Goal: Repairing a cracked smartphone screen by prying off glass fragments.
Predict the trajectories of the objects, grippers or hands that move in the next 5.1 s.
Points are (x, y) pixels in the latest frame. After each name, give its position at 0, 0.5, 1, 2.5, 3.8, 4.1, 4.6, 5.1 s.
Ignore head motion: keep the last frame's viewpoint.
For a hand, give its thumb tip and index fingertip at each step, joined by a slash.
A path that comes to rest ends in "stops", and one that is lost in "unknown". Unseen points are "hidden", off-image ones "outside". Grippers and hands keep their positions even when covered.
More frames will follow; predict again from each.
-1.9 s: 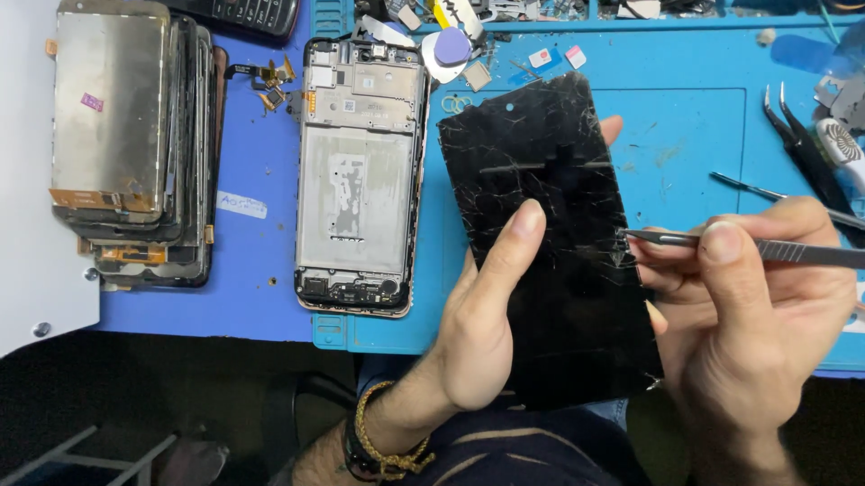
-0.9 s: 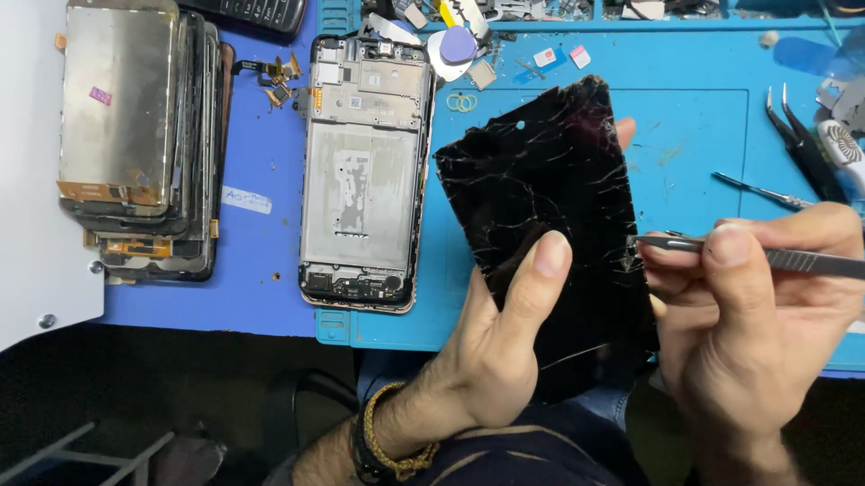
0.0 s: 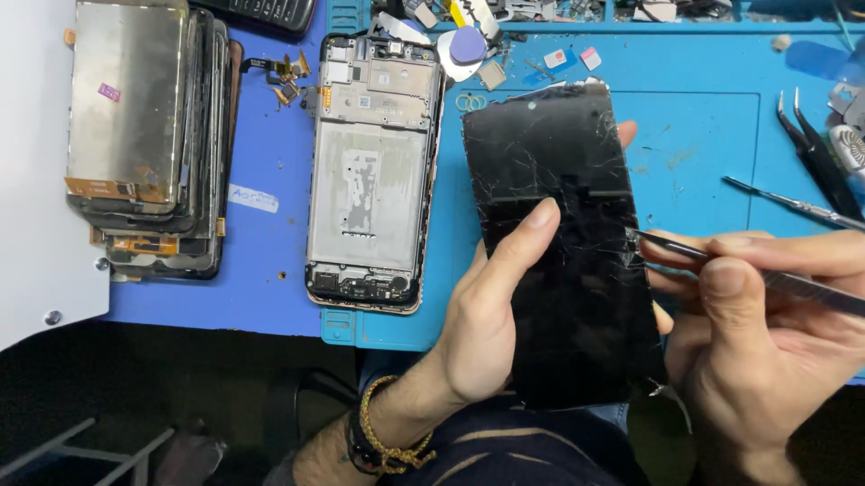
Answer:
metal scalpel: (768, 277) (787, 263) (776, 272) (800, 236) (699, 372) (765, 359) (712, 368) (724, 376)
left hand: (543, 199)/(605, 132) (563, 221)/(631, 182) (555, 203)/(616, 152) (551, 215)/(632, 260) (555, 236)/(615, 228) (544, 223)/(625, 288) (541, 235)/(584, 280) (516, 214)/(558, 191)
right hand: (725, 256)/(744, 257) (757, 255)/(752, 270) (733, 259)/(742, 275) (785, 233)/(758, 246) (651, 290)/(661, 276) (692, 294)/(696, 292) (657, 291)/(677, 275) (669, 340)/(670, 287)

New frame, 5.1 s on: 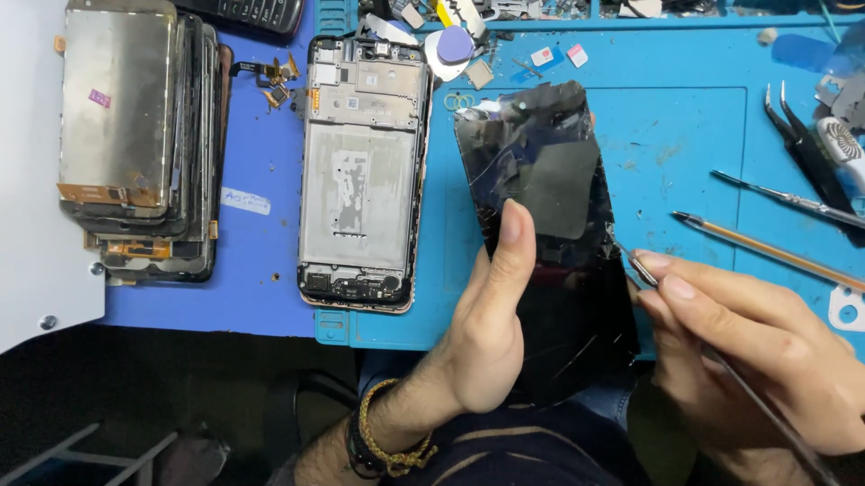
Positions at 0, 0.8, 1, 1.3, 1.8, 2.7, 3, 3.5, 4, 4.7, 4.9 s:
cracked black phone screen: (551, 243) (523, 229) (498, 224) (504, 227) (503, 230) (507, 230) stops
metal scalpel: (723, 367) (754, 314) (723, 319) (716, 329) (677, 352) (748, 333) (796, 305) (746, 358) (781, 303) (837, 222) (792, 187)
left hand: (508, 211)/(552, 186) (464, 197)/(600, 265) (423, 186)/(578, 241) (433, 189)/(581, 231) (437, 205)/(486, 156) (438, 186)/(568, 201) (443, 184)/(570, 208) (438, 185)/(568, 217) (437, 184)/(569, 214) (432, 182)/(570, 199) (436, 181)/(572, 193)
right hand: (668, 332)/(666, 280) (670, 259)/(699, 249) (643, 261)/(662, 243) (639, 261)/(658, 256) (626, 298)/(651, 271) (649, 304)/(654, 250) (694, 283)/(719, 275) (634, 294)/(675, 271) (646, 271)/(643, 229) (786, 198)/(777, 184) (719, 200)/(747, 184)

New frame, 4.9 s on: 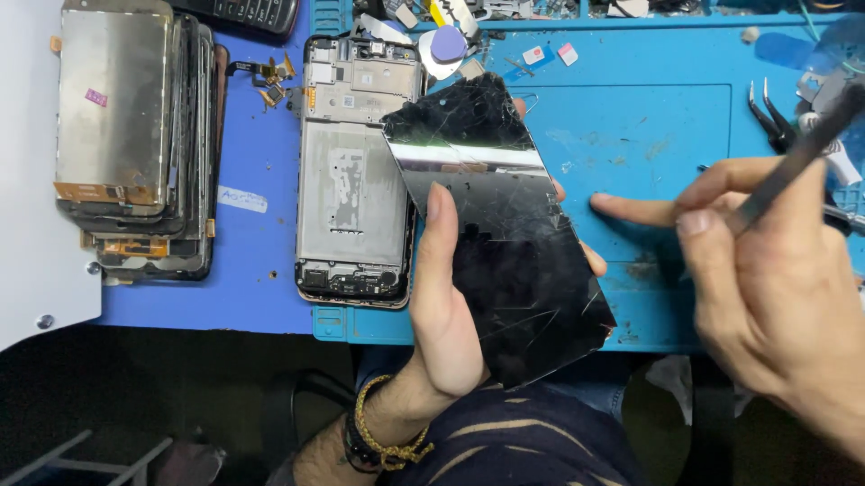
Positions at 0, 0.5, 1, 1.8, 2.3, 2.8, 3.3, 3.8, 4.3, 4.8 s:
cracked black phone screen: (500, 232) (498, 233) (518, 239) (537, 249) (540, 246) (542, 240) (541, 243) (545, 246) (528, 275) (507, 285)
metal scalpel: (770, 189) (705, 216) (813, 220) (761, 292) (748, 288) (742, 282) (737, 283) (739, 284) (671, 331) (670, 344)
left hand: (427, 185)/(559, 197) (425, 189)/(556, 199) (432, 179)/(571, 225) (450, 225)/(482, 175) (474, 222)/(547, 189) (468, 206)/(568, 181) (461, 189)/(568, 152) (452, 184)/(608, 254) (439, 214)/(544, 213) (408, 213)/(570, 236)
right hand: (701, 202)/(728, 186) (684, 215)/(689, 198) (834, 203)/(757, 238) (712, 248)/(742, 268) (688, 248)/(737, 272) (682, 242)/(728, 264) (673, 257)/(717, 280) (686, 262)/(726, 287) (619, 281)/(652, 276) (599, 311)/(603, 261)

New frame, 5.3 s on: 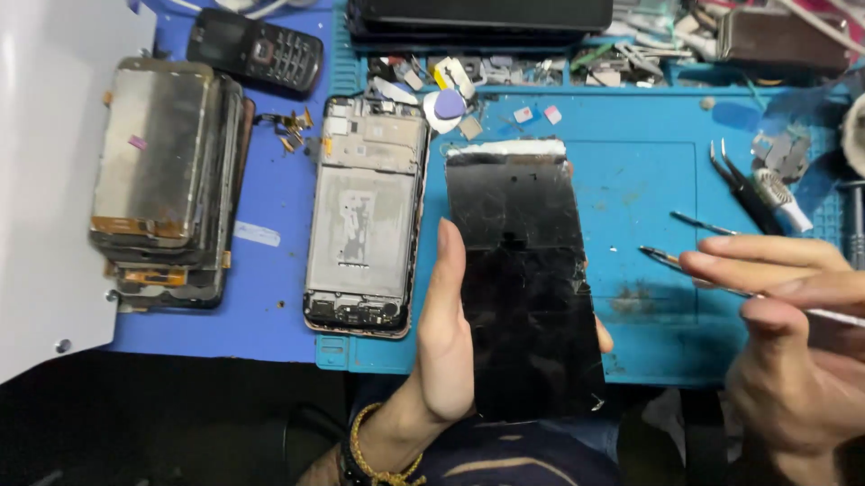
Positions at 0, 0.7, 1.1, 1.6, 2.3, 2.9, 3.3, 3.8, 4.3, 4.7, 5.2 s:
cracked black phone screen: (523, 281) (536, 262) (535, 264) (539, 259) (542, 260) (540, 263) (542, 262) (544, 262) (552, 276) (551, 279) (572, 288)
metal scalpel: (770, 300) (752, 262) (742, 261) (739, 258) (735, 262) (729, 254) (733, 248) (728, 247) (717, 237) (707, 229) (711, 220)
left hand: (440, 224)/(582, 276) (448, 235)/(464, 187) (448, 233)/(465, 184) (453, 225)/(470, 177) (456, 220)/(480, 177) (459, 231)/(467, 185) (475, 251)/(468, 197) (484, 262)/(471, 200) (474, 212)/(500, 180) (479, 197)/(602, 253) (500, 199)/(608, 237)
right hand: (761, 304)/(772, 301) (780, 274)/(751, 277) (774, 270)/(765, 263) (723, 245)/(747, 238) (708, 253)/(735, 247) (699, 245)/(732, 229) (697, 239)/(731, 242) (690, 241)/(719, 248) (677, 241)/(696, 239) (667, 240)/(692, 242) (669, 264)/(701, 258)

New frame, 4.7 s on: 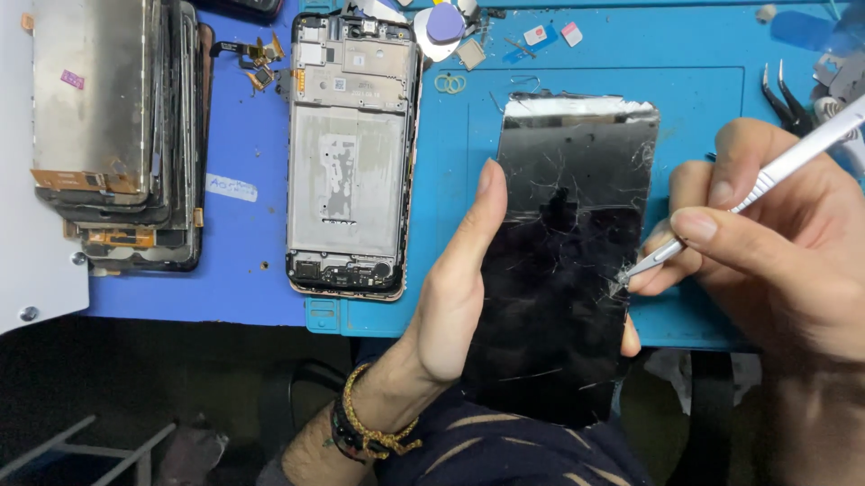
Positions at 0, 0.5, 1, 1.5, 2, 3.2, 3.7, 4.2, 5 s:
cracked black phone screen: (560, 259) (583, 269) (538, 230) (537, 225) (514, 217) (501, 215) (513, 218) (527, 220) (533, 223)
metal scalpel: (741, 203) (744, 192) (817, 193) (774, 231) (782, 209) (736, 298) (789, 247) (767, 204) (752, 220)
left hand: (479, 166)/(618, 230) (503, 169)/(626, 212) (442, 156)/(609, 213) (442, 158)/(597, 231) (412, 165)/(565, 216) (397, 158)/(559, 179) (415, 160)/(568, 219) (422, 162)/(578, 203) (439, 196)/(472, 143)
right hand: (692, 215)/(722, 217) (691, 241)/(728, 235) (806, 191)/(817, 186) (747, 218)/(772, 211) (750, 200)/(763, 194) (621, 256)/(619, 202) (736, 254)/(705, 199) (749, 204)/(772, 207) (720, 197)/(755, 191)

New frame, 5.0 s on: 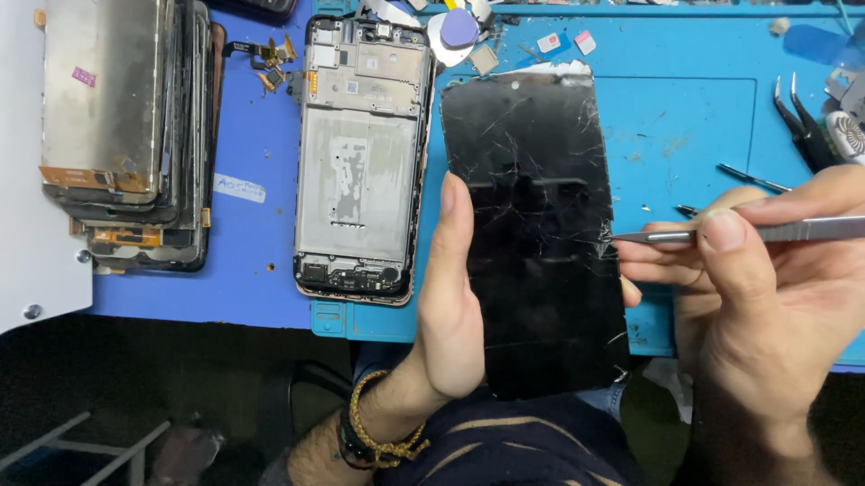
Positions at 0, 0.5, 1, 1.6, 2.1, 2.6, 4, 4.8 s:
metal scalpel: (757, 234) (759, 236) (758, 233) (749, 327) (791, 250) (777, 253) (768, 234) (803, 221)
left hand: (445, 204)/(477, 151) (445, 217)/(479, 167) (447, 200)/(491, 154) (460, 161)/(603, 192) (453, 159)/(610, 225) (455, 176)/(503, 138) (452, 217)/(487, 169) (436, 194)/(496, 150)
right hand: (725, 210)/(760, 205) (722, 216)/(754, 218) (707, 220)/(736, 230) (693, 310)/(725, 288) (781, 244)/(794, 238) (736, 237)/(770, 230) (723, 220)/(734, 257) (776, 199)/(759, 227)

